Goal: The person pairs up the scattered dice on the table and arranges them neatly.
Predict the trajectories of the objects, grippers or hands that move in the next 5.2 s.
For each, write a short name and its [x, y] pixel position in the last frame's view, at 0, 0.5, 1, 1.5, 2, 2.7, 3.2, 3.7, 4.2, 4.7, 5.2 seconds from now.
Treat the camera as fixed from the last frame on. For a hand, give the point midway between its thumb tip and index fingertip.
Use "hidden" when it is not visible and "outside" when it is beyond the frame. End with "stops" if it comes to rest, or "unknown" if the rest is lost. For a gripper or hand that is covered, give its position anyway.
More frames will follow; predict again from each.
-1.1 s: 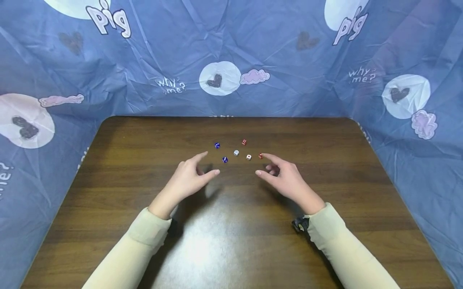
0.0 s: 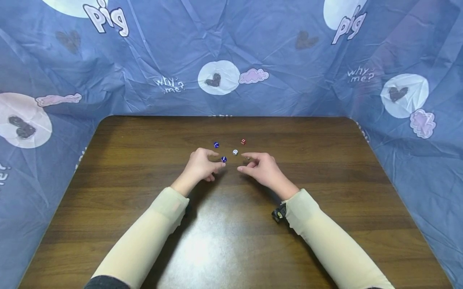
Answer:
blue die: [224, 159] [224, 159] [225, 159] [228, 165] [233, 177] [234, 183] stops
left hand: [221, 159] [222, 161] [224, 160] [226, 167] [231, 178] [233, 181] [232, 184] stops
right hand: [237, 161] [234, 162] [236, 163] [236, 164] [235, 174] [233, 182] stops

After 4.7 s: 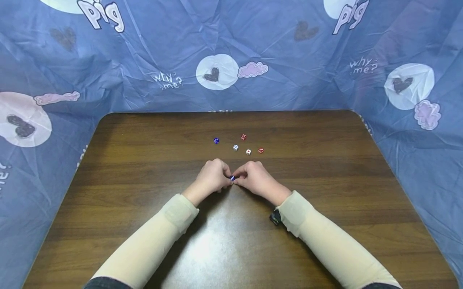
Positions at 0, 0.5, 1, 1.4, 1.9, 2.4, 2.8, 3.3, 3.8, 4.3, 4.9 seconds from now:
right hand: [231, 178] [230, 179] [229, 179] [229, 179] [233, 171] [227, 150] [218, 139] [213, 137] [214, 142] stops

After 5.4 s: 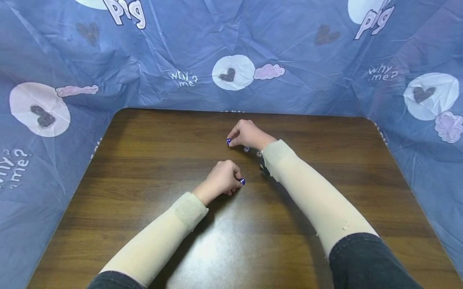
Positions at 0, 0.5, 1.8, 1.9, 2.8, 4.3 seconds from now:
blue die: [229, 141] [238, 146] [248, 180] stops
right hand: [226, 143] [235, 148] [244, 180] stops

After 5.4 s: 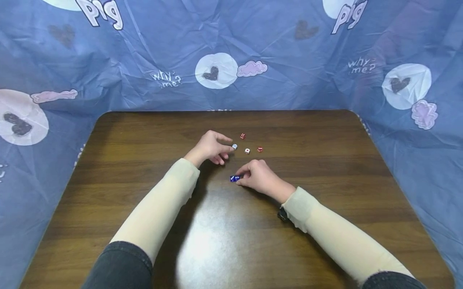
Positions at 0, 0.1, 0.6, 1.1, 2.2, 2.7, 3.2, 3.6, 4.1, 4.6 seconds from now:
white die: [234, 147] [234, 147] [235, 147] [235, 148] [230, 153] [231, 165] [231, 169] stops
left hand: [231, 146] [231, 146] [234, 148] [234, 149] [229, 155] [230, 166] [230, 171] stops

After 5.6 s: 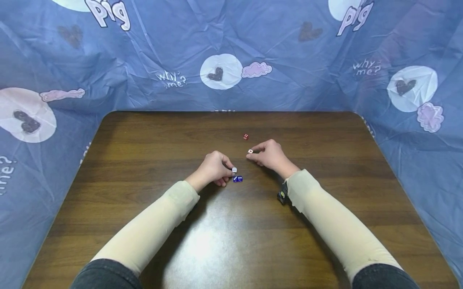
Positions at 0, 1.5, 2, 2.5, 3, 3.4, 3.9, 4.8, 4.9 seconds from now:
white die: [250, 152] [244, 163] [240, 170] stops
left hand: [233, 172] [233, 172] [234, 172] [233, 173] [233, 172] [233, 172] [230, 170] [236, 141] [236, 141]
right hand: [245, 153] [240, 165] [237, 170] stops

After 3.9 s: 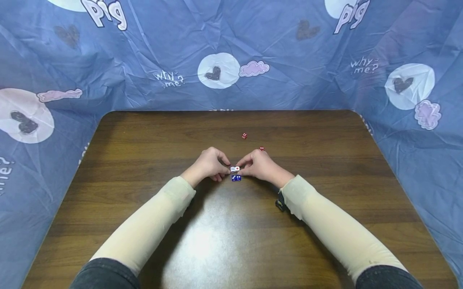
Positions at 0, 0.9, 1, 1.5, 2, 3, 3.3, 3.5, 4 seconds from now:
red die: [244, 136] [244, 136] [244, 136] [244, 136] [244, 136] [245, 136] [243, 137] [241, 137] [235, 144]
left hand: [228, 169] [234, 141] [234, 140] [238, 137] [241, 137] [243, 139] [242, 140] [240, 140] [234, 147]

